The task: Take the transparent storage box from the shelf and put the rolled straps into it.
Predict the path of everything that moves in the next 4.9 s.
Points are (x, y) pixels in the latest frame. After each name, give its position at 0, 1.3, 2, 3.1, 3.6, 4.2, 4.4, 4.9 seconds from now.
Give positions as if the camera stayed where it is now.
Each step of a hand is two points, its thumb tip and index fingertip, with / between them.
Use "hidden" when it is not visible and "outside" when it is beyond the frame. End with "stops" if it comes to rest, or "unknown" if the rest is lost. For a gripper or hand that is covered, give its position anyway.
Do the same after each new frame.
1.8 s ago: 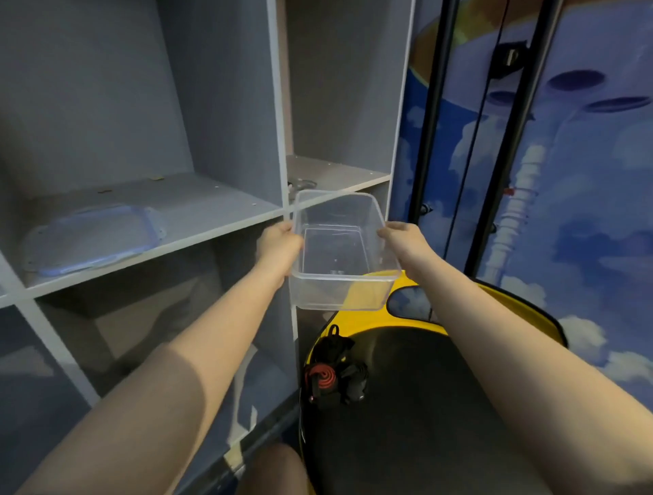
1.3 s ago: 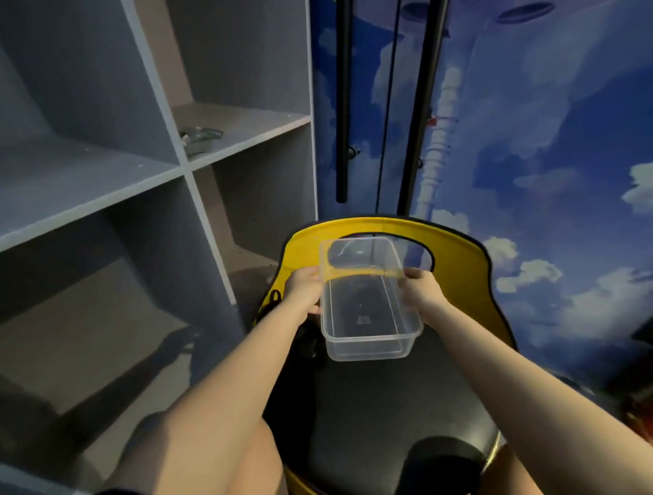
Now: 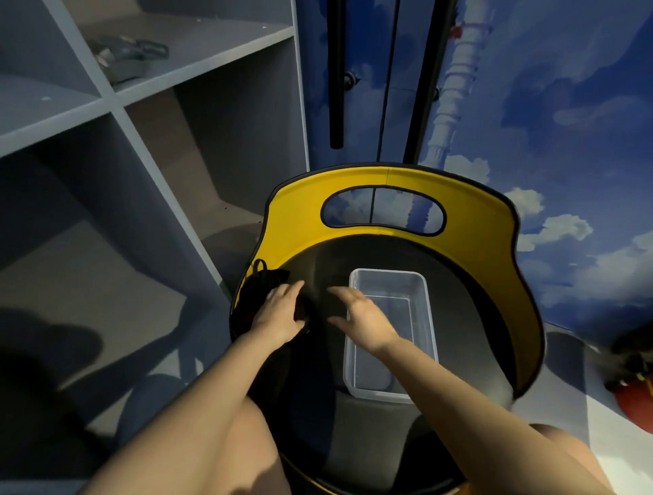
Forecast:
black and gray rolled strap: (303, 311) (388, 291) stops
red and black rolled strap: (255, 328) (255, 328) (255, 328) (267, 330) (282, 320) (388, 312) (393, 323) (391, 325)
left hand: (302, 317)/(301, 277) (379, 303)/(384, 268) (256, 302)/(287, 282) (262, 357)/(266, 302) (279, 347)/(282, 288) (382, 335)/(387, 278) (387, 346)/(390, 289) (380, 347)/(385, 296)
right hand: (330, 317)/(329, 283) (388, 308)/(394, 278) (306, 324)/(302, 294) (271, 382)/(270, 305) (294, 338)/(286, 288) (390, 335)/(391, 284) (400, 342)/(397, 293) (395, 342)/(391, 295)

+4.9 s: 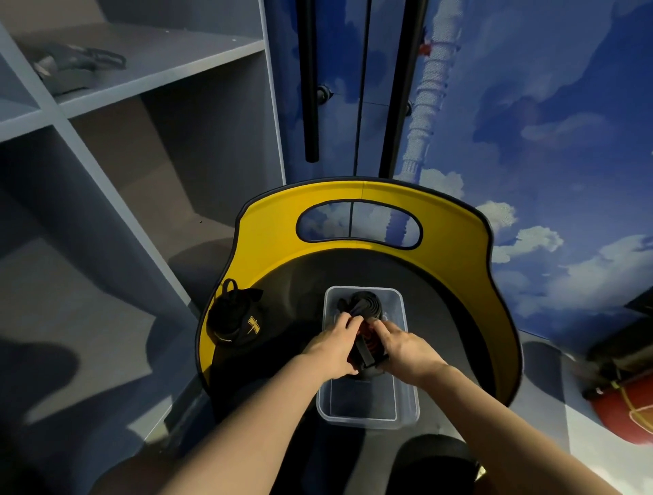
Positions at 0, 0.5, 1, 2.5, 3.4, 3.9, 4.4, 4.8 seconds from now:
red and black rolled strap: (368, 344) (349, 348) (357, 364) (357, 364) (354, 346) (360, 338) (353, 332) (350, 332)
black rolled strap with yellow marking: (235, 315) (235, 315) (234, 311) (305, 324) (308, 350) (326, 358) (364, 384) (363, 383)
left hand: (356, 369)/(361, 315) (341, 357)/(338, 318) (241, 334)/(222, 316) (289, 354)/(295, 293) (308, 381)/(297, 306) (322, 389)/(316, 314) (359, 414)/(358, 350) (364, 414)/(355, 351)
right hand: (371, 364)/(367, 314) (342, 372)/(329, 309) (268, 340)/(270, 290) (304, 360)/(309, 310) (327, 404)/(359, 327) (372, 361)/(353, 321) (377, 354)/(355, 329) (378, 354)/(356, 324)

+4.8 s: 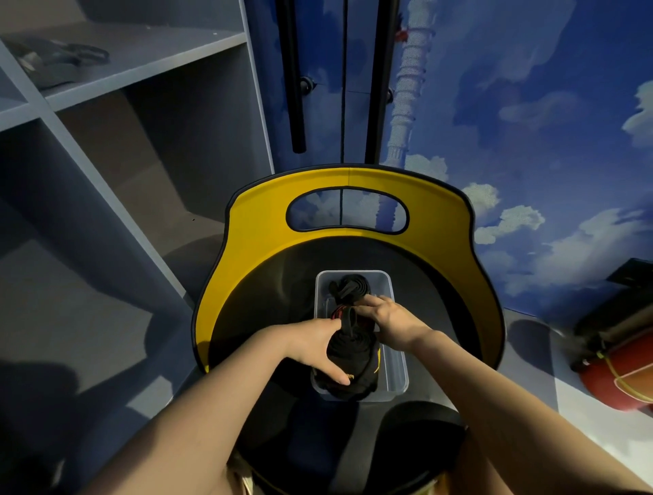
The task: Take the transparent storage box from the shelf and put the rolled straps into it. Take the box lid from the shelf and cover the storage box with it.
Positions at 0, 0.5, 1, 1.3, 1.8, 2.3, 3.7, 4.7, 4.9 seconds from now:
clear box lid with blue rim: hidden hidden hidden hidden hidden outside outside (99, 116) (221, 142)
left hand: (354, 383)/(345, 329) (350, 381)/(349, 319) (355, 384)/(350, 333) (343, 379)/(349, 315) (334, 361)/(339, 307) (224, 279)/(220, 230) outside (27, 149)/(32, 157) (169, 162)/(172, 153)
right hand: (368, 331)/(346, 305) (367, 328)/(343, 303) (359, 376)/(354, 324) (356, 371)/(356, 314) (362, 355)/(361, 304) (286, 281)/(281, 230) outside (181, 116)/(200, 86) (292, 144)/(309, 115)

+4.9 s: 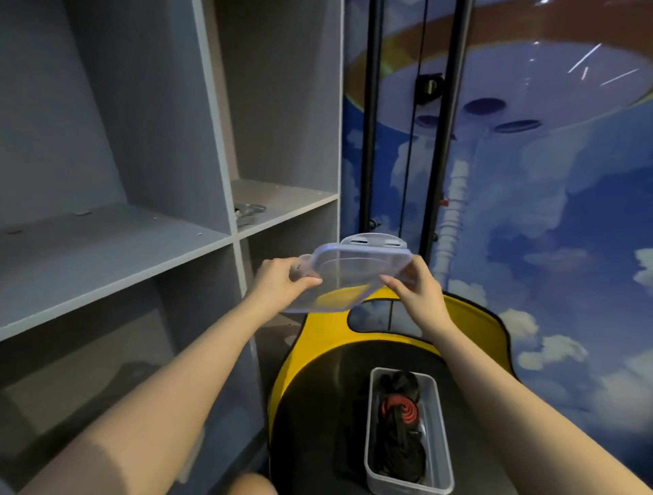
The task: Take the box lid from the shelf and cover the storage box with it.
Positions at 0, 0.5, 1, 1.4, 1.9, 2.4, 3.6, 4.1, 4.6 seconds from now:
transparent storage box: (408, 433) (408, 433) (408, 433) (408, 433) (408, 433) (408, 433) (406, 426) (400, 417) (399, 413)
clear box lid with blue rim: (347, 274) (401, 338) (408, 413) (406, 421) (409, 427) (409, 427) (405, 422) (400, 411) (400, 405)
left hand: (319, 280)/(319, 275) (384, 322)/(365, 303) (393, 406)/(369, 361) (389, 417)/(367, 374) (390, 425)/(369, 381) (388, 419)/(367, 384) (382, 404)/(369, 369) (380, 416)/(369, 376) (380, 399)/(374, 364)
right hand: (381, 277)/(390, 262) (432, 342)/(440, 345) (434, 400)/(446, 409) (436, 410)/(445, 421) (436, 419)/(448, 432) (436, 418)/(443, 414) (405, 413)/(437, 392) (426, 407)/(450, 385) (430, 410)/(453, 389)

